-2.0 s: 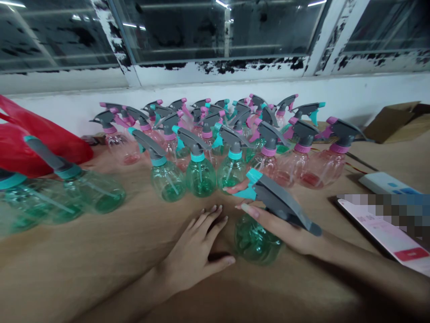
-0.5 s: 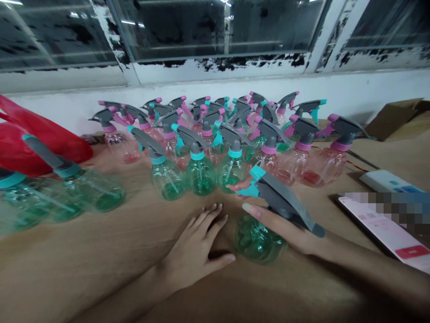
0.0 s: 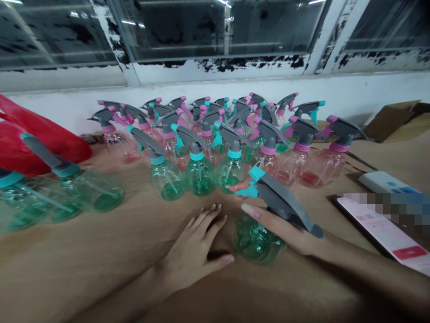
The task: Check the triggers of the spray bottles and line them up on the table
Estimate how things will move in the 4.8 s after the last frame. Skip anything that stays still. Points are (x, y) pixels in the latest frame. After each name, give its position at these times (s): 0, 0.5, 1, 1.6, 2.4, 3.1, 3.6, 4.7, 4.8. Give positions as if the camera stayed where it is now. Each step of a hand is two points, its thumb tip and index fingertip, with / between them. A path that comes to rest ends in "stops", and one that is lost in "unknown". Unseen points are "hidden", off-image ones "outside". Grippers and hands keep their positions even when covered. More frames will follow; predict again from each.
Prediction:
right hand: (245, 209)/(238, 193) (247, 208)/(242, 197) (245, 207)/(241, 191) (245, 206)/(239, 190) (246, 206)/(239, 192) (246, 200)/(239, 191) (246, 201)/(238, 190) (247, 199)/(245, 201) (248, 195)/(253, 207)

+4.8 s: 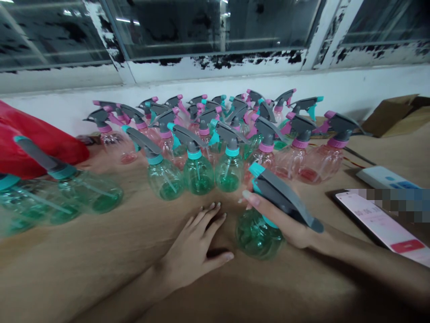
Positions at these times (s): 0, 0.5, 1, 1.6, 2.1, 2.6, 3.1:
green spray bottle with teal trigger: (265, 221) (264, 220) (264, 221) (124, 240) (122, 191) (123, 180) (123, 180)
green spray bottle with teal trigger: (161, 168) (161, 168) (161, 168) (161, 168) (160, 175) (171, 171) (167, 186)
left hand: (231, 256)/(225, 216) (231, 254)/(224, 216) (231, 254)/(227, 215) (148, 258)/(128, 223) (125, 206)/(111, 193) (123, 194)/(110, 183) (125, 213)/(106, 191)
right hand: (245, 193)/(250, 205) (242, 201)/(237, 190) (245, 202)/(237, 190) (56, 245)/(80, 201) (110, 149)/(131, 136) (144, 145)/(155, 135) (131, 165)/(142, 153)

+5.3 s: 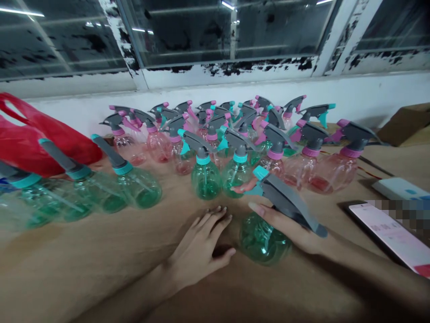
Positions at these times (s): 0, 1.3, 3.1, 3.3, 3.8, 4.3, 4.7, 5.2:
right hand: (254, 209)/(243, 191) (252, 205)/(240, 188) (254, 204)/(247, 199) (251, 204)/(245, 190) stops

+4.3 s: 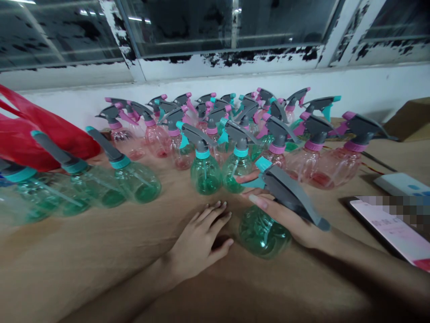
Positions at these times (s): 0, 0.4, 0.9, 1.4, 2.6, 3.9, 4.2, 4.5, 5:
right hand: (250, 201)/(244, 183) (250, 202)/(244, 183) (248, 202)/(242, 183) (252, 198)/(255, 202) (248, 199)/(245, 183) (247, 203)/(243, 184) (253, 198)/(258, 203) (252, 204)/(248, 190) (252, 204)/(246, 188)

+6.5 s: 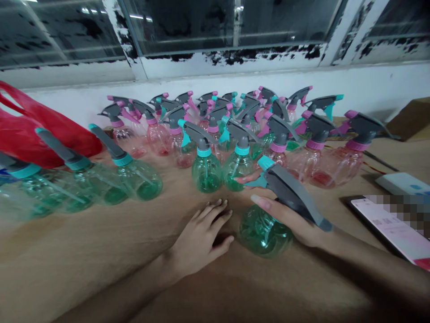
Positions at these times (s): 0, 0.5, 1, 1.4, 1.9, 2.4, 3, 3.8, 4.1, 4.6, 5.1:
green spray bottle with teal trigger: (270, 218) (273, 219) (271, 219) (259, 226) (181, 221) (170, 175) (170, 164) stops
green spray bottle with teal trigger: (206, 162) (206, 162) (206, 162) (206, 162) (206, 162) (206, 162) (203, 169) (240, 227) (261, 232) (270, 228) (279, 231)
left hand: (229, 237)/(231, 212) (229, 237)/(232, 213) (232, 246)/(235, 209) (246, 268)/(230, 208) (190, 242)/(174, 213) (177, 191)/(158, 167) (177, 183)/(155, 158) (251, 266)/(232, 211) (277, 275)/(255, 211) (282, 275)/(263, 205) (244, 262)/(242, 213)
right hand: (251, 201)/(246, 186) (256, 195)/(255, 199) (255, 198)/(248, 182) (240, 205)/(233, 181) (143, 231)/(147, 182) (189, 149)/(200, 131) (194, 147)/(196, 134) (234, 260)/(230, 201) (249, 238)/(240, 202) (259, 216)/(249, 197) (267, 212)/(257, 198)

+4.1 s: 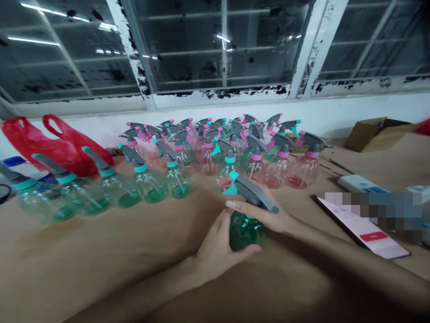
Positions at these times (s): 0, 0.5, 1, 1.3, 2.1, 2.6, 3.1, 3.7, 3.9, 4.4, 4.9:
green spray bottle with teal trigger: (247, 220) (254, 217) (257, 215) (258, 213) stops
left hand: (257, 247)/(240, 202) (262, 249)/(246, 198) (235, 248)/(233, 209) (236, 247)/(234, 209) (236, 246)/(234, 209) stops
right hand: (230, 208)/(225, 189) (237, 196)/(232, 187) (243, 195)/(237, 187) (243, 194)/(238, 186) (243, 190)/(241, 184) (244, 191)/(241, 183) (244, 192)/(241, 184) (245, 190)/(242, 185) (247, 189)/(247, 197) (245, 193)/(241, 186) (245, 194)/(240, 185)

